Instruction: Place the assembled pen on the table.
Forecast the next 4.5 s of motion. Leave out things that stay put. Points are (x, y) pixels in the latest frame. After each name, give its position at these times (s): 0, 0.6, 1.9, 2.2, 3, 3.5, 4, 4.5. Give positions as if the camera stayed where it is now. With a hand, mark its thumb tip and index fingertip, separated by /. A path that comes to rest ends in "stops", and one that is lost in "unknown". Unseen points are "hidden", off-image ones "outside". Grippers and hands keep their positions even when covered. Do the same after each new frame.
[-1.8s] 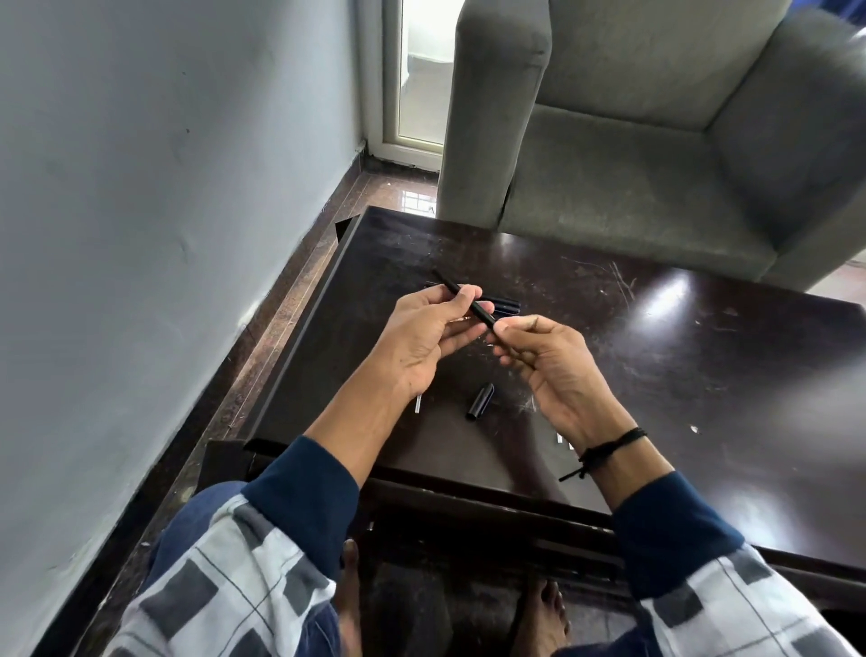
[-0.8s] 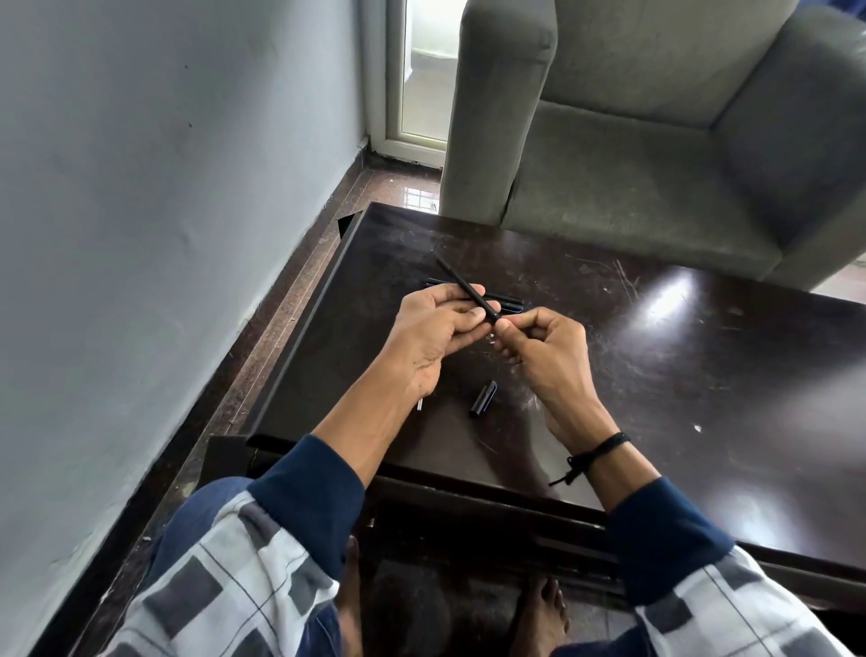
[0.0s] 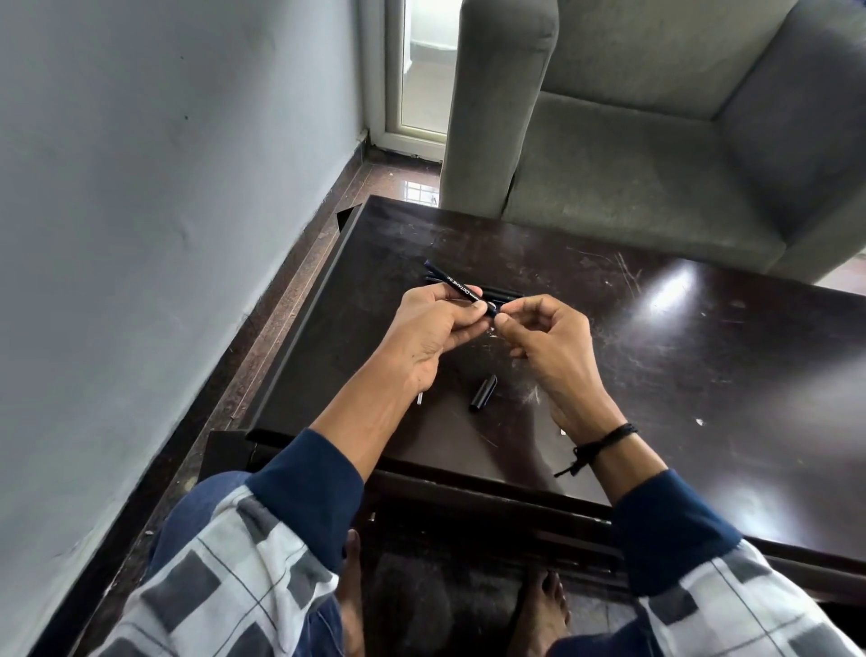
right hand: (498, 318)/(503, 313) (494, 321)/(504, 314) (503, 303)/(505, 315) (497, 317)/(504, 313) (510, 302)/(505, 310) (507, 298)/(506, 309) (495, 314)/(505, 310) (502, 300)/(498, 311)

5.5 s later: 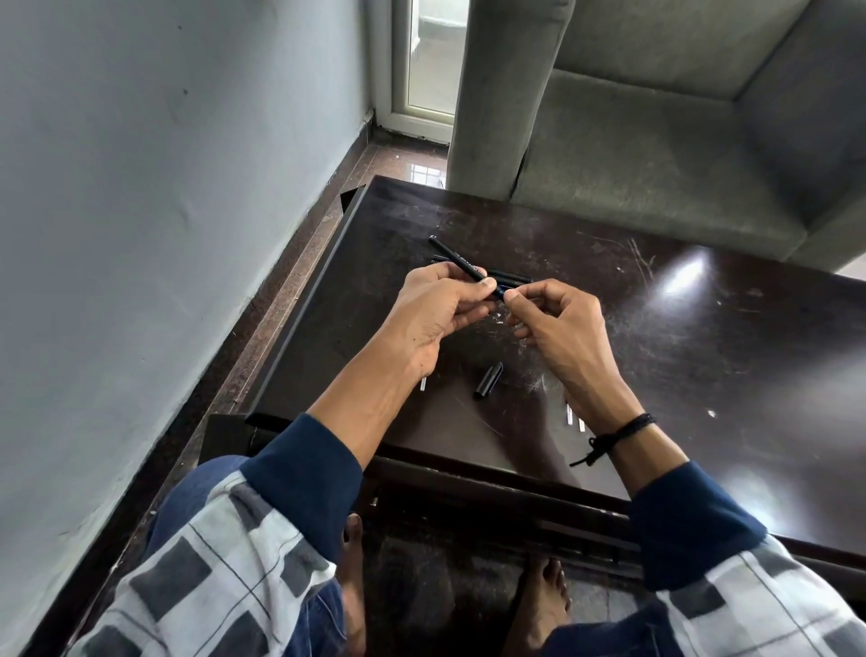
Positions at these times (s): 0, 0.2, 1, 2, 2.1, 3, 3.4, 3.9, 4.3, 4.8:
black pen barrel: (463, 264) (464, 264) (464, 264) (465, 266) (461, 270) (440, 264) (396, 244) (408, 248) (415, 249) (439, 262)
dark blue pen grip section: (503, 295) (503, 294) (504, 295) (509, 297) (509, 298) (522, 303) (546, 301) (509, 354) (512, 349) (525, 360)
clear, nearly empty refill: hidden hidden hidden hidden hidden hidden (473, 259) (485, 268) (492, 272) (514, 278)
left hand: (492, 290)/(489, 279) (493, 290)/(489, 279) (492, 287)/(489, 277) (493, 289)/(495, 279) (494, 291)/(497, 281) (467, 273)/(471, 271) (424, 246)/(428, 241) (439, 251)/(439, 247) (447, 254)/(448, 250) (470, 265)/(469, 260)
right hand: (509, 289)/(508, 299) (507, 292)/(509, 298) (509, 291)/(510, 297) (510, 296)/(508, 297) (508, 299)/(509, 297) (509, 305)/(508, 289) (536, 304)/(532, 293) (508, 359)/(507, 353) (506, 354)/(507, 341) (512, 294)/(508, 287)

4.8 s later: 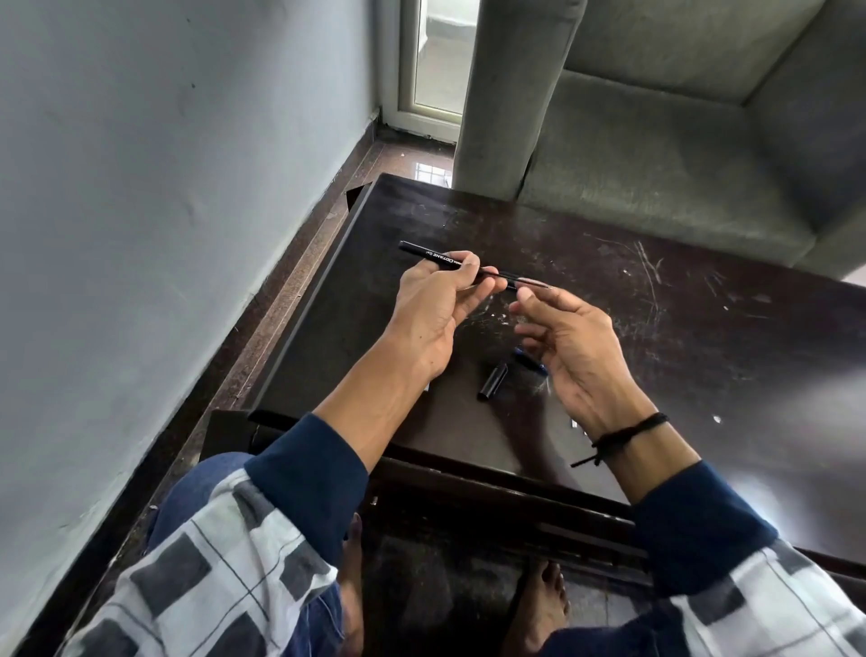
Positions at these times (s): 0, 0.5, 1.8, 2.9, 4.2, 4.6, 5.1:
clear, nearly empty refill: (521, 279) (559, 275) (569, 309) (568, 310) (559, 315) stops
right hand: (519, 295)/(515, 289) (585, 273)/(584, 274) (572, 268)/(573, 276) (567, 270)/(566, 278) (554, 277)/(550, 281) stops

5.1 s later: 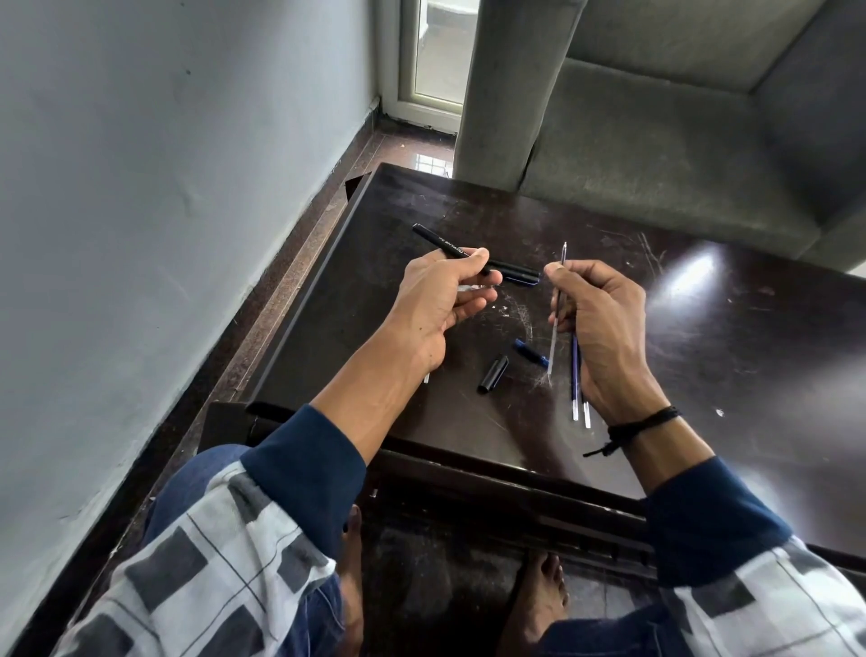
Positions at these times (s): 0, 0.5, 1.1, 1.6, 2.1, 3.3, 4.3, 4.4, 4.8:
clear, nearly empty refill: (556, 309) (554, 309) (554, 309) (554, 309) (552, 310) (547, 319) (538, 382) stops
right hand: (551, 267)/(546, 272) (550, 268)/(545, 274) (548, 267)/(546, 273) (548, 267)/(547, 274) (547, 267)/(544, 273) (539, 276)/(539, 286) (508, 353)/(519, 353) stops

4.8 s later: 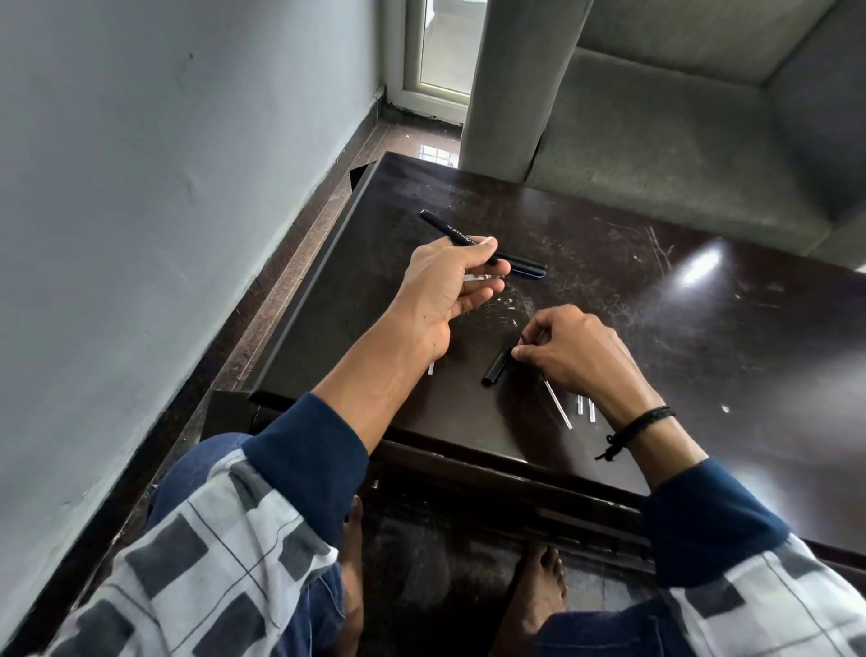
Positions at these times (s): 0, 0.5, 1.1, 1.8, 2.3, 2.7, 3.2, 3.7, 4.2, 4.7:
black pen barrel: (457, 237) (392, 196) (399, 198) (398, 195) (410, 201) (409, 202) (450, 221) (467, 231) (454, 228) (438, 219)
clear, nearly empty refill: (543, 375) (547, 371) (610, 357) (589, 391) stops
full blue ink refill: (430, 368) (430, 368) (430, 368) (430, 368) (433, 366) (448, 317) (520, 262) (508, 269) (505, 270) (500, 261)
left hand: (494, 243)/(495, 246) (429, 199)/(430, 206) (437, 200)/(436, 207) (436, 197)/(435, 204) (447, 203)/(444, 211) (448, 204)/(446, 209) (487, 237)/(488, 237) (502, 260)/(499, 258) (483, 246)/(485, 246) (474, 235)/(475, 236)
right hand: (513, 346)/(522, 346) (519, 338)/(529, 341) (594, 326)/(607, 329) (552, 304)/(552, 305) (442, 357)/(431, 354) (468, 320)/(448, 314) (534, 265)/(530, 259) (506, 273)/(516, 268) (508, 277)/(509, 265) (531, 335)/(535, 324)

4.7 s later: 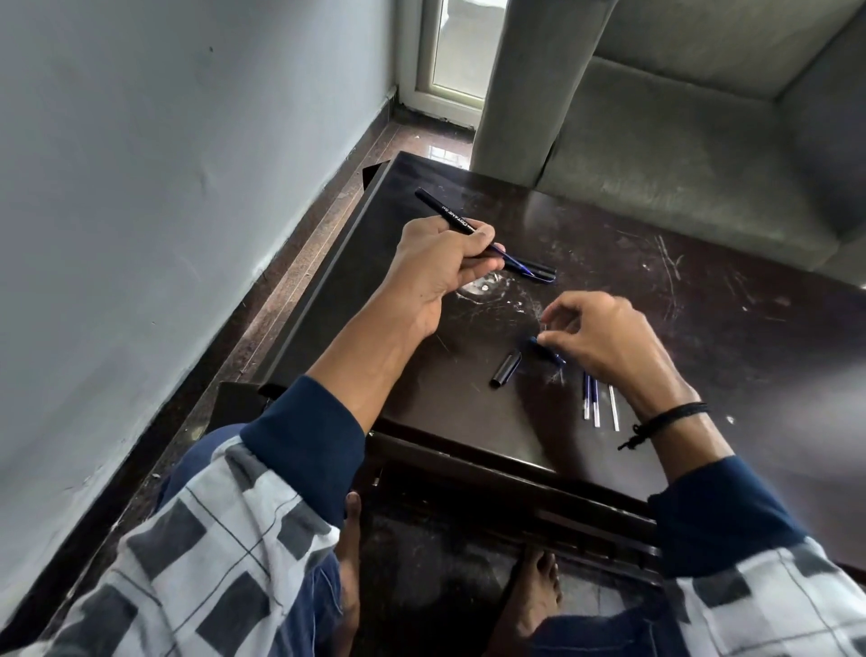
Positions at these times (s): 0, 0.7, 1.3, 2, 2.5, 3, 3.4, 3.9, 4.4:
black pen barrel: (455, 221) (457, 222) (457, 221) (466, 226) (482, 236) (485, 241) stops
dark blue pen grip section: (547, 351) (547, 283) (532, 277) stops
left hand: (489, 238)/(490, 239) (491, 240)/(493, 240) (489, 241)/(492, 240) (497, 250)/(501, 250) (519, 259)/(517, 261) stops
right hand: (540, 339)/(544, 329) (546, 292)/(540, 277) (542, 292)/(536, 278) (536, 290)/(531, 273) (535, 281)/(535, 271) (541, 278)/(533, 266) (529, 282)/(533, 269) (528, 283)/(529, 272) (534, 278)/(535, 281)

